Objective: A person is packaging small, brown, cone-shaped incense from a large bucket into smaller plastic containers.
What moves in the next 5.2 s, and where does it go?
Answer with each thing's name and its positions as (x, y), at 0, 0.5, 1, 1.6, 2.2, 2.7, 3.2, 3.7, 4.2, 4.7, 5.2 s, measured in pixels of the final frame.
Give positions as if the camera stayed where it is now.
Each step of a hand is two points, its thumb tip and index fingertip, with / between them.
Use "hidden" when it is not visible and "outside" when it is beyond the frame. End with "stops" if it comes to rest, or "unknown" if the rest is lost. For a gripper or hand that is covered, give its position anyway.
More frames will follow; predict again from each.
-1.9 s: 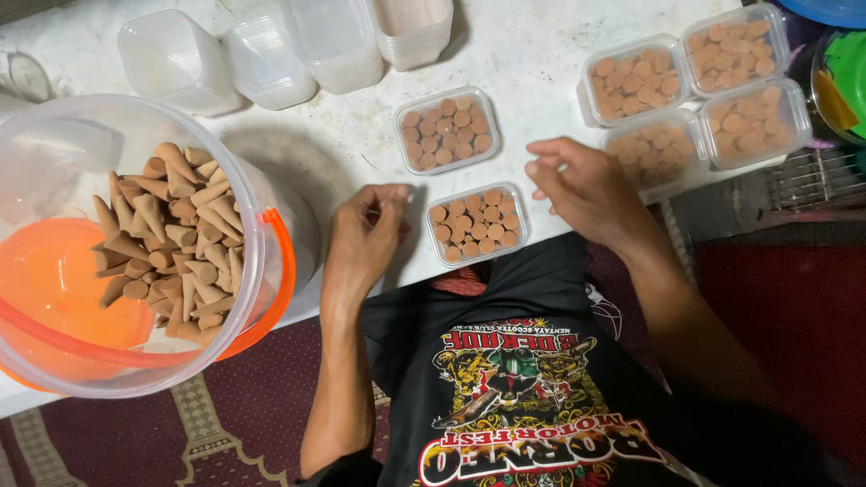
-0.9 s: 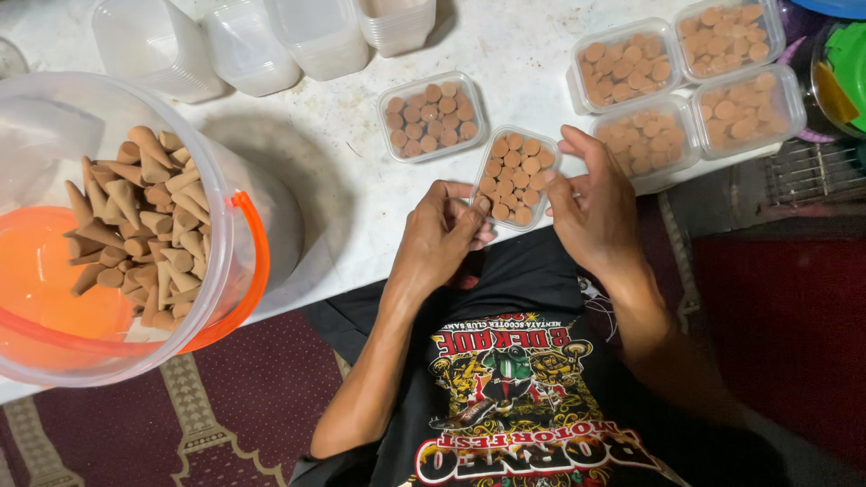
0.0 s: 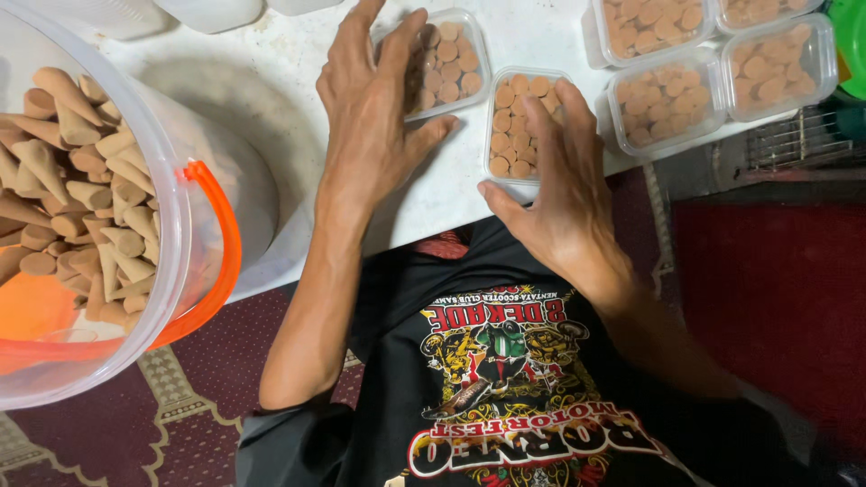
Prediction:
open plastic container of incense cones: (525, 126) (518, 80) (487, 151) (406, 178) stops
plastic container of incense cones: (433, 65) (414, 82) (396, 72) (331, 110) stops
clear plastic lid: (433, 64) (414, 80) (396, 70) (329, 110) stops
lidded plastic container of incense cones: (654, 19) (654, 19) (654, 19) (654, 19) (569, 35) (540, 39) (479, 32) (424, 39) stops
lidded plastic container of incense cones: (765, 7) (765, 7) (765, 7) (765, 7) (765, 7) (765, 7) (765, 7) outside outside outside outside
lidded plastic container of incense cones: (666, 103) (666, 103) (666, 103) (666, 103) (666, 103) (666, 103) (666, 103) (666, 103) (666, 103) (666, 103) (603, 101)
left hand: (459, 130)/(421, 16) (428, 145)/(398, 39) (420, 124)/(380, 33) (381, 134)/(350, 24) (522, 118)/(546, 18) (502, 118)/(519, 43) (447, 120)/(468, 41) (533, 52)/outside (536, 58)/(547, 11) (500, 52)/(509, 7) (580, 146)/(571, 89)
right hand: (488, 193)/(525, 104) (499, 153)/(514, 53) (475, 209)/(486, 118) (519, 165)/(538, 100) (648, 53)/(633, 31) (606, 57)/(601, 25) (552, 61)/(548, 17) outside outside outside (681, 84)/(678, 67)

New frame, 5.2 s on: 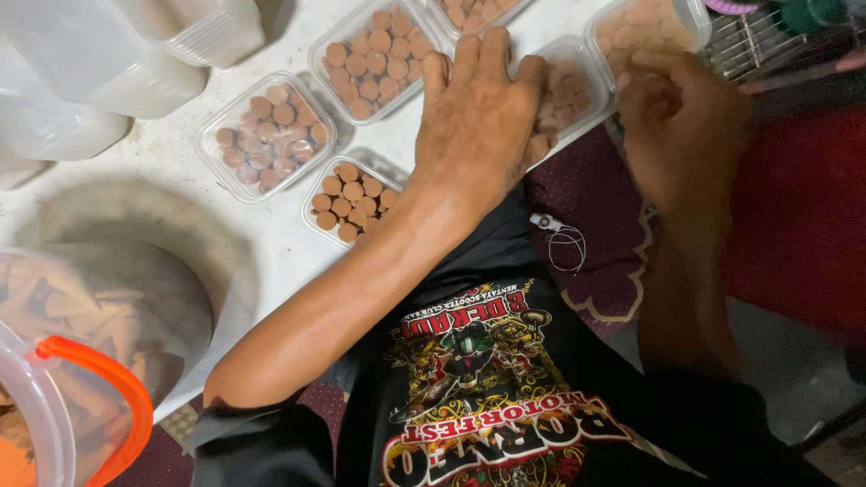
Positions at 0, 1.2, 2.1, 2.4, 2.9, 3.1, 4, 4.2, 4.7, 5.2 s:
open plastic container of incense cones: (355, 203) (355, 203) (355, 203) (355, 203) (355, 203) (355, 203) (512, 179) (500, 168) (463, 165) (454, 188)
lidded plastic container of incense cones: (555, 97) (451, 131) (427, 126) (427, 126) (622, 80) (618, 93) (595, 91) stops
lidded plastic container of incense cones: (648, 32) (648, 32) (546, 46) (583, 31) (723, 56) stops
left hand: (539, 143)/(526, 84) (506, 138)/(471, 80) (519, 126)/(505, 68) (543, 112)/(538, 50) (594, 157)/(660, 57) (580, 175)/(628, 82) (449, 178)/(418, 143) (444, 167)/(417, 126) (403, 174)/(404, 174) (436, 212)/(419, 180)
right hand: (635, 76)/(632, 60) (614, 64)/(597, 54) (605, 55)/(598, 18) (626, 31)/(630, 8) (829, 77)/outside (730, 124)/(756, 91) (583, 200)/(574, 178) (545, 204)/(542, 186) (506, 203)/(499, 204) (510, 210)/(517, 195)

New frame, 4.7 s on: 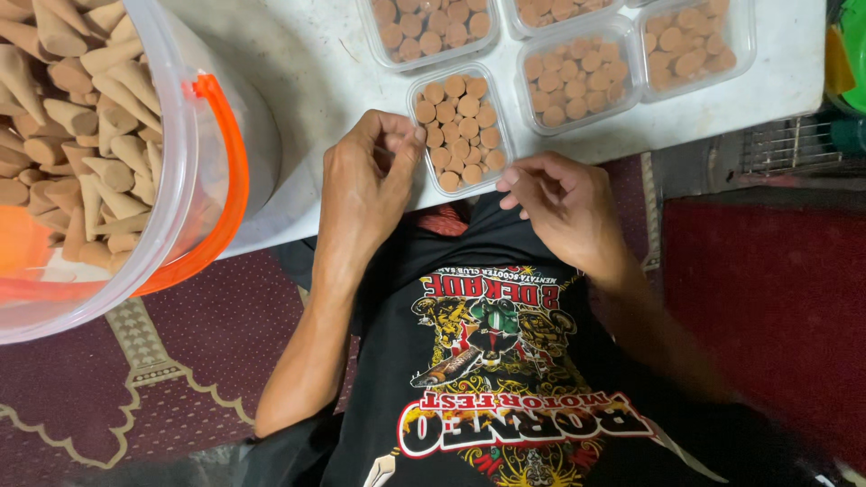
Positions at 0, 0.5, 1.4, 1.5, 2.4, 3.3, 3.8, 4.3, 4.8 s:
open plastic container of incense cones: (461, 130) (450, 137) (420, 155) (410, 163) (447, 137) (453, 134) stops
lidded plastic container of incense cones: (579, 77) (579, 77) (579, 77) (579, 77) (579, 77) (586, 79) (583, 80) (601, 85) (582, 79)
brown incense cone: hidden hidden (404, 120) (323, 106) hidden hidden hidden hidden hidden
left hand: (414, 136)/(417, 141) (435, 155)/(421, 130) (370, 156)/(358, 103) (353, 164)/(352, 119) (398, 132)/(403, 96) (547, 136)/(538, 61) (544, 144)/(549, 58) (644, 124)/(654, 25) (656, 113)/outside
right hand: (507, 173)/(504, 178) (503, 166)/(509, 155) (421, 145)/(420, 116) (346, 116)/(331, 89) (500, 162)/(483, 143) (634, 118)/(645, 81) (638, 115)/(646, 93) (754, 60)/(775, 29) (747, 68)/(756, 36)

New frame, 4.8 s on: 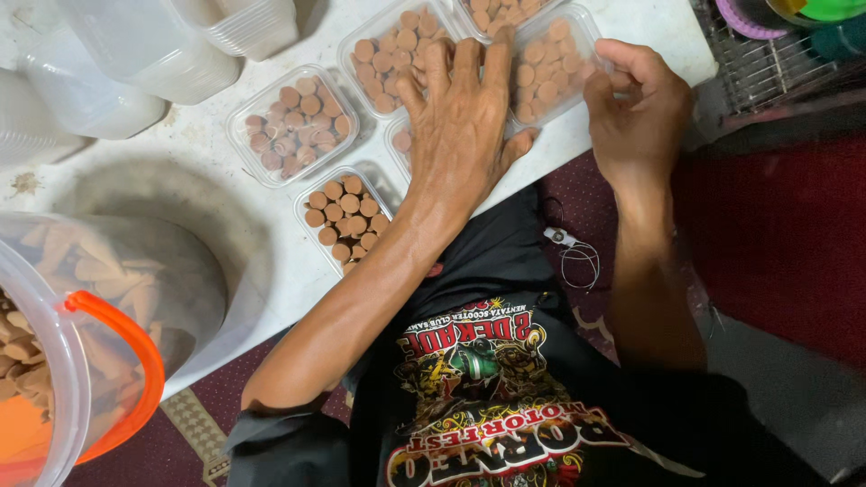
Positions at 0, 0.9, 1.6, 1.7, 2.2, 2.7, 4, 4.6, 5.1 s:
open plastic container of incense cones: (348, 219) (348, 219) (348, 219) (348, 219) (344, 226) (351, 221) (336, 214) (331, 223) (331, 223)
left hand: (534, 140)/(504, 35) (516, 158)/(489, 38) (330, 220)/(307, 165) (318, 225)/(282, 182) (306, 254)/(284, 220) (322, 250)/(279, 203) (281, 244)/(277, 211) (344, 274)/(298, 222) (354, 272)/(315, 223)
right hand: (602, 76)/(599, 46) (577, 85)/(565, 67) (389, 182)/(371, 161) (395, 180)/(383, 177) (418, 259)/(410, 228) (403, 253)/(391, 238) (390, 226)/(374, 219) (371, 257)/(347, 223) (369, 251)/(356, 221)

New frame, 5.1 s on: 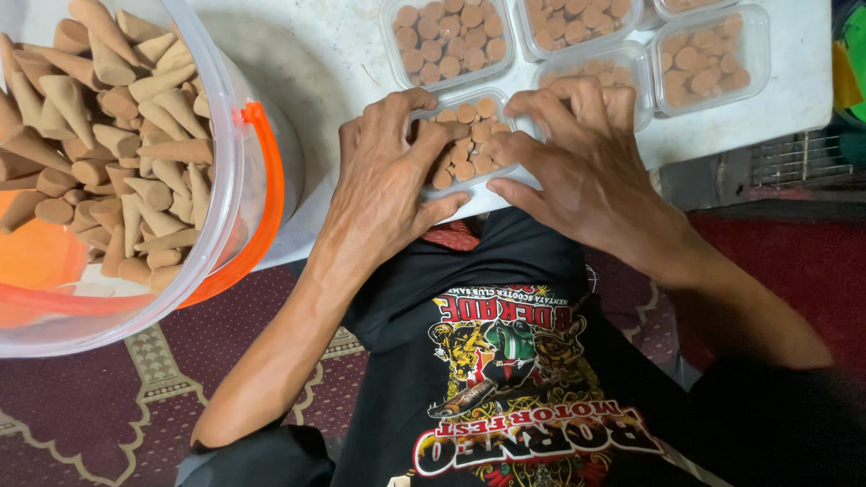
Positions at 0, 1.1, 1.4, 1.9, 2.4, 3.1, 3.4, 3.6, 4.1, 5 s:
clear plastic lid: (447, 38) (447, 38) (447, 38) (447, 38) (447, 38) (449, 34) (436, 33) (425, 16) outside outside
left hand: (475, 197)/(461, 131) (498, 191)/(478, 134) (501, 183)/(466, 134) (471, 202)/(453, 134) (459, 204)/(444, 144) (401, 38)/(374, 3) (368, 25)/(358, 7) outside outside outside
right hand: (492, 181)/(501, 143) (495, 180)/(506, 131) (501, 175)/(509, 134) (488, 170)/(474, 144) (491, 171)/(502, 169) (494, 85)/(502, 32) (482, 90)/(487, 41) (485, 37)/(472, 26) outside outside

